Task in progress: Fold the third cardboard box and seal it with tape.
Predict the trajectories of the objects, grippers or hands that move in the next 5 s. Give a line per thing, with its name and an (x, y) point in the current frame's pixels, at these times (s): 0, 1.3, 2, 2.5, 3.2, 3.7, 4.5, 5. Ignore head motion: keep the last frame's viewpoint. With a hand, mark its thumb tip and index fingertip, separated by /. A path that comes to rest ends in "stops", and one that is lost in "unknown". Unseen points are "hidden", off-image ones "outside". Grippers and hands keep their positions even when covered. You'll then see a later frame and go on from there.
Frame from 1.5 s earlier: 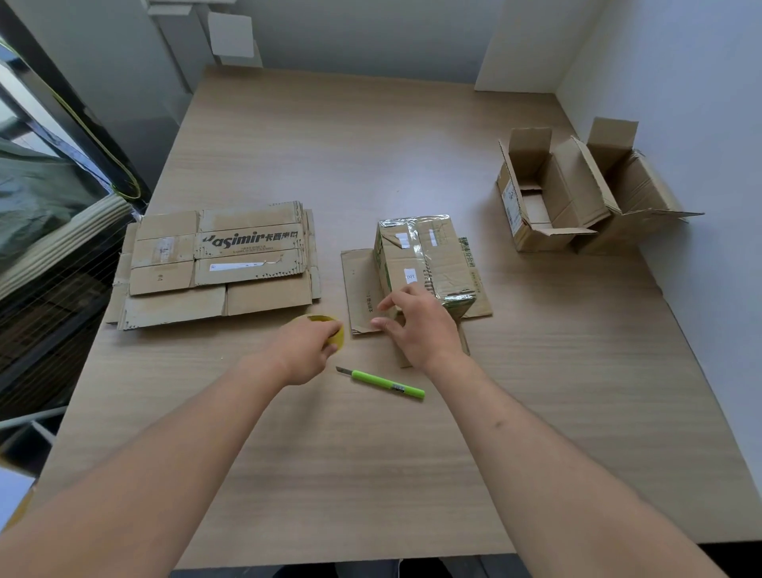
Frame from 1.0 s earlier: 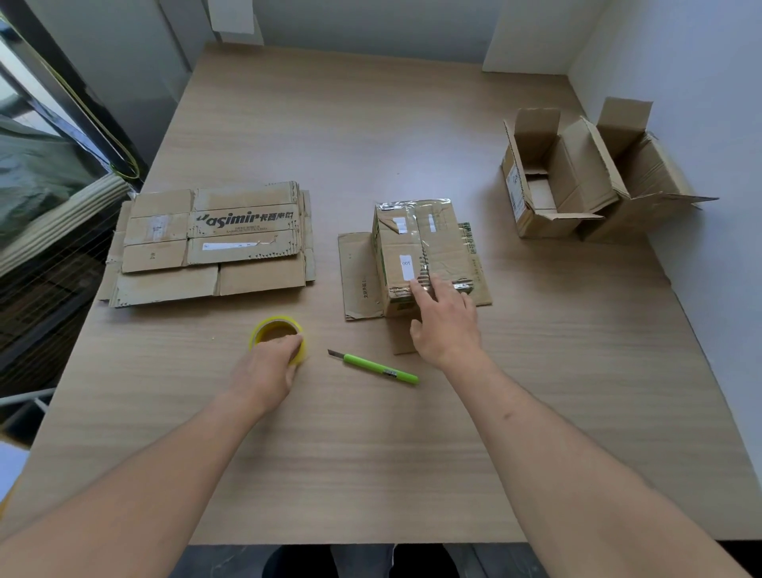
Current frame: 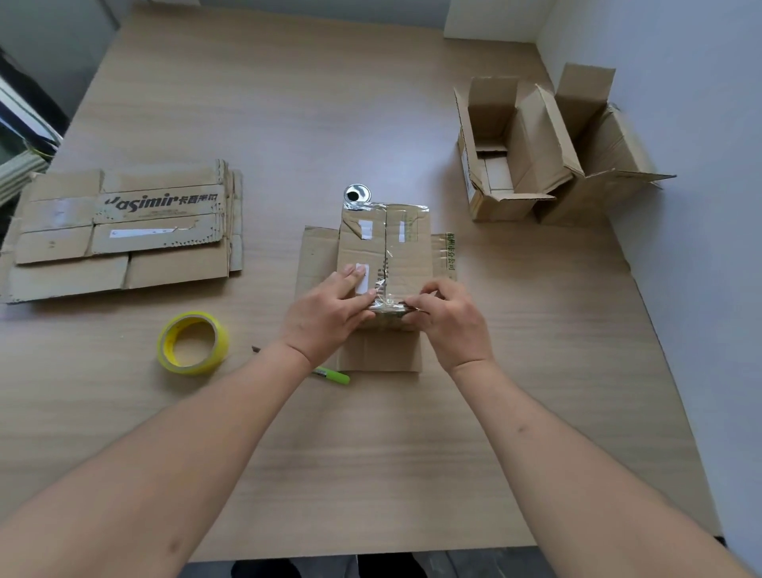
cardboard box with green print: (383, 268) (386, 265) (383, 263) (384, 252) (367, 231) (367, 239) (344, 228) (345, 229)
left hand: (368, 308)/(366, 297) (375, 318)/(376, 296) (345, 319)/(359, 287) (349, 325)/(362, 284) (317, 265)/(326, 209) (312, 282)/(325, 259) (321, 293)/(317, 275) (330, 282)/(334, 258)
right hand: (410, 318)/(411, 305) (429, 288)/(427, 317) (400, 283)/(449, 268) (364, 301)/(389, 287) (385, 281)/(396, 233) (347, 267)/(370, 233) (343, 274)/(345, 269) (348, 296)/(359, 273)

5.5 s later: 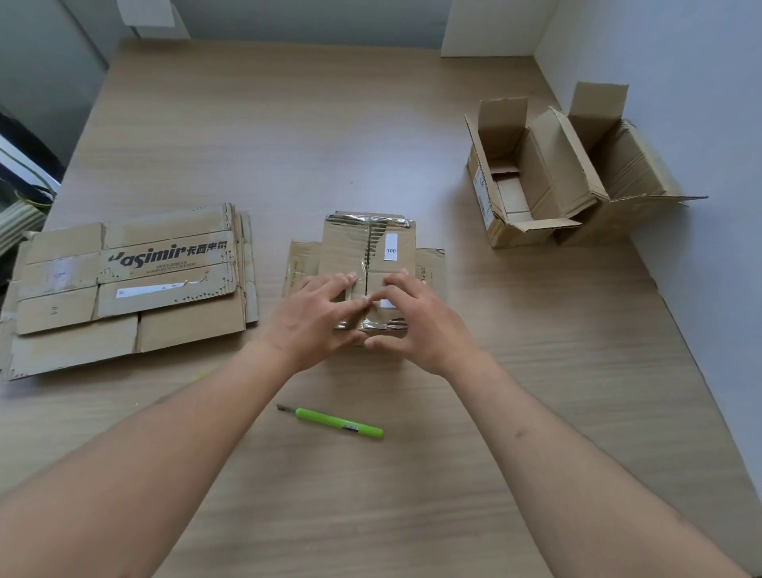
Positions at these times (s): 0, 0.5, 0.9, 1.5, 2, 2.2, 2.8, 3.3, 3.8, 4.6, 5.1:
cardboard box with green print: (368, 273) (371, 274) (373, 272) (384, 268) (369, 219) (366, 230) (360, 272) (351, 281) (361, 269) (373, 203) (383, 193)
left hand: (356, 346)/(362, 307) (332, 336)/(353, 304) (320, 333)/(350, 301) (283, 329)/(284, 297) (289, 256)/(295, 264) (277, 262)/(281, 253) (299, 330)/(292, 333) (311, 351)/(280, 277) (311, 341)/(282, 268) (299, 215)/(276, 178) (344, 229)/(316, 198)
right hand: (372, 336)/(376, 300) (389, 327)/(376, 302) (394, 327)/(366, 302) (326, 312)/(363, 262) (411, 266)/(372, 249) (398, 305)/(370, 291) (410, 304)/(410, 311) (367, 332)/(377, 275) (315, 336)/(334, 309) (346, 269)/(347, 278) (408, 235)/(407, 245)

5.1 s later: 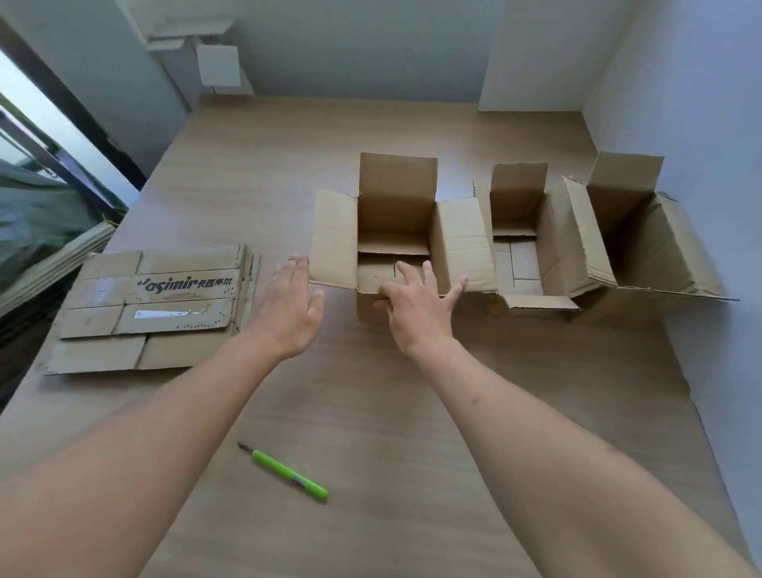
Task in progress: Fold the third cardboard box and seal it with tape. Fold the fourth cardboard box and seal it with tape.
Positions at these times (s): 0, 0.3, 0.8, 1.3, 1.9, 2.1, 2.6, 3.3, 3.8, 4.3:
cardboard box with green print: (399, 241) (403, 234) (417, 227) (422, 218) (425, 211) (423, 215) (423, 221) stops
left hand: (317, 286)/(299, 253) (335, 280)/(313, 245) (345, 293)/(327, 256) (359, 289)/(346, 252) (339, 327)/(328, 296) (305, 379)/(295, 327) (47, 544)/(61, 489) outside outside (72, 320)/(80, 305)
right hand: (381, 297)/(382, 306) (392, 283)/(393, 290) (394, 271)/(409, 273) (394, 263)/(406, 255) (381, 306)/(396, 292) (351, 365)/(373, 353) (110, 542)/(165, 469) outside (53, 370)/(91, 358) (160, 309)/(192, 302)

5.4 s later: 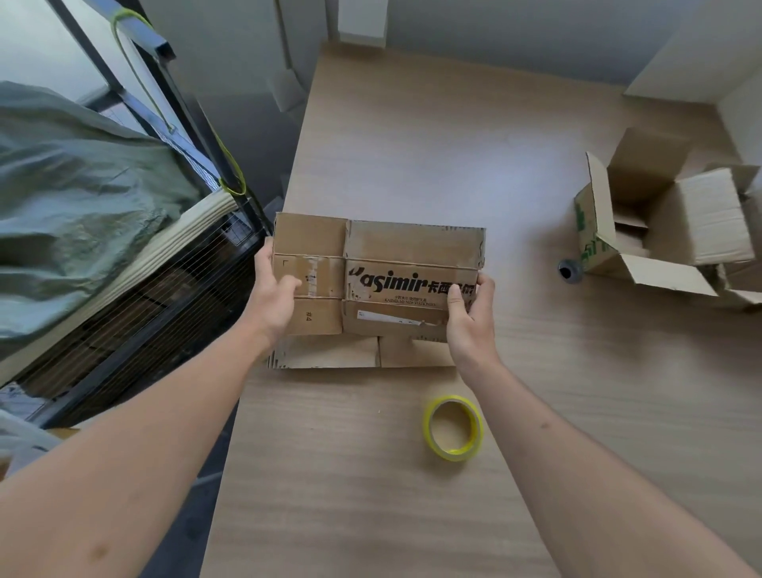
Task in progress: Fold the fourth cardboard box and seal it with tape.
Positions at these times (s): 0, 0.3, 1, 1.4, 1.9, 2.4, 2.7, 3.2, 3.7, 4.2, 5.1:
Casimir cardboard box: (379, 277) (381, 289) (453, 353) (571, 365) (629, 381) (632, 387) (626, 395) (632, 402) (621, 410) (622, 405) (627, 390)
left hand: (292, 277)/(279, 238) (284, 293)/(287, 274) (368, 289)/(344, 290) (521, 308)/(469, 307) (568, 355)/(549, 355) (544, 355)/(560, 359) (574, 358)/(572, 361) (604, 356)/(569, 337) (556, 388)/(574, 346) (573, 378)/(593, 357) (630, 430)/(641, 372)
right hand: (453, 289)/(461, 277) (469, 298)/(476, 294) (564, 407)/(565, 384) (663, 414)/(677, 411) (715, 425)/(709, 408) (734, 400)/(720, 393) (726, 400)/(724, 388) (712, 399)/(720, 388) (680, 391)/(689, 380) (680, 392)/(670, 370) (691, 393)/(697, 372)

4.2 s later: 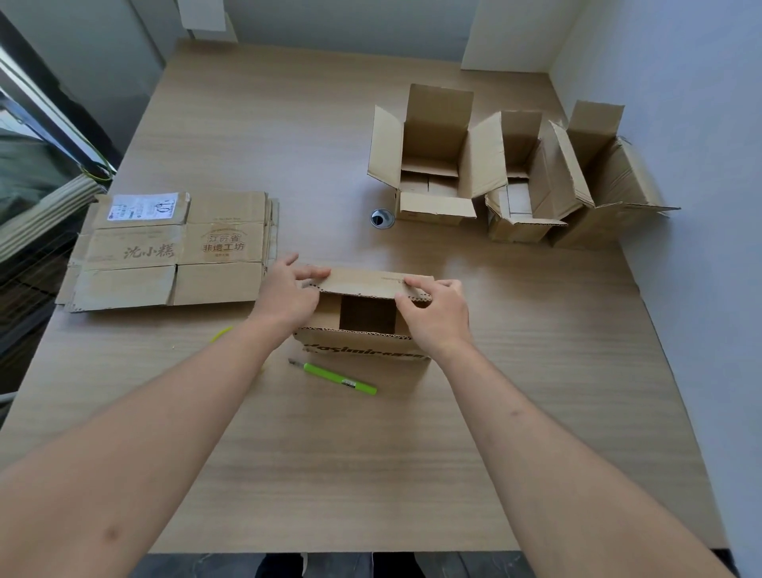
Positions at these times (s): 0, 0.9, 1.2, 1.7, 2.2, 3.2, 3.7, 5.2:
yellow tape roll: (223, 335) (223, 335) (223, 335) (223, 335) (223, 335) (223, 335) (241, 328) (330, 332)
Casimir cardboard box: (363, 312) (375, 301) (374, 299) (387, 319) (394, 338) (359, 337) (355, 338) (361, 340)
left hand: (309, 288)/(331, 270) (371, 333)/(379, 281) (369, 328)/(377, 278) (376, 339)/(386, 292) (381, 366)/(390, 314) (277, 364)/(276, 323) (253, 348)/(260, 316) (361, 318)/(330, 322)
right hand: (401, 292)/(404, 277) (420, 295)/(442, 282) (434, 308)/(421, 326) (431, 325)/(435, 321) (441, 338)/(449, 337) (371, 335)/(370, 313) (366, 338)/(367, 315) (390, 329)/(388, 331)

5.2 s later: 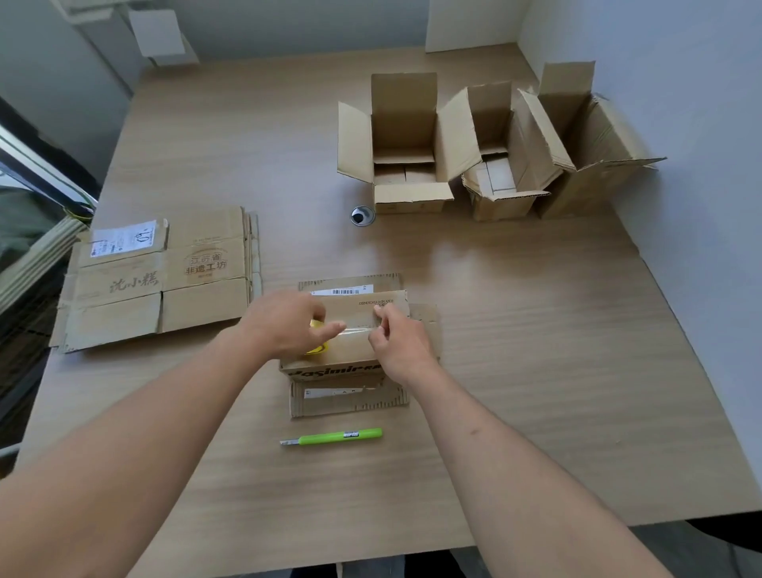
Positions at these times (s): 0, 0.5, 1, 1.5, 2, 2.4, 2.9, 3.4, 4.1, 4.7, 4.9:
yellow tape roll: (314, 338) (340, 332) (321, 318) (324, 317) (323, 314) (344, 324) (273, 332) (258, 345) (261, 351) (280, 352) (271, 353)
Casimir cardboard box: (349, 342) (354, 342) (357, 339) (356, 338) (354, 340) (346, 343) (341, 343) (339, 343) (342, 342) (366, 336) (367, 335)
left hand: (345, 320)/(315, 329) (372, 314)/(355, 304) (398, 310)/(364, 301) (399, 310)/(371, 300) (386, 298)/(371, 292) (374, 313)/(373, 315) (298, 314)/(315, 325) (284, 338)/(292, 334) (287, 340)/(282, 321) (292, 338)/(287, 348) (293, 336)/(266, 347)
right hand: (377, 327)/(376, 329) (406, 310)/(418, 319) (437, 320)/(436, 323) (412, 331)/(422, 336) (400, 312)/(399, 318) (393, 315)/(394, 319) (397, 317)/(394, 320) (397, 315)/(394, 319) (394, 330)/(393, 310) (312, 324)/(377, 284) (312, 323)/(379, 282)

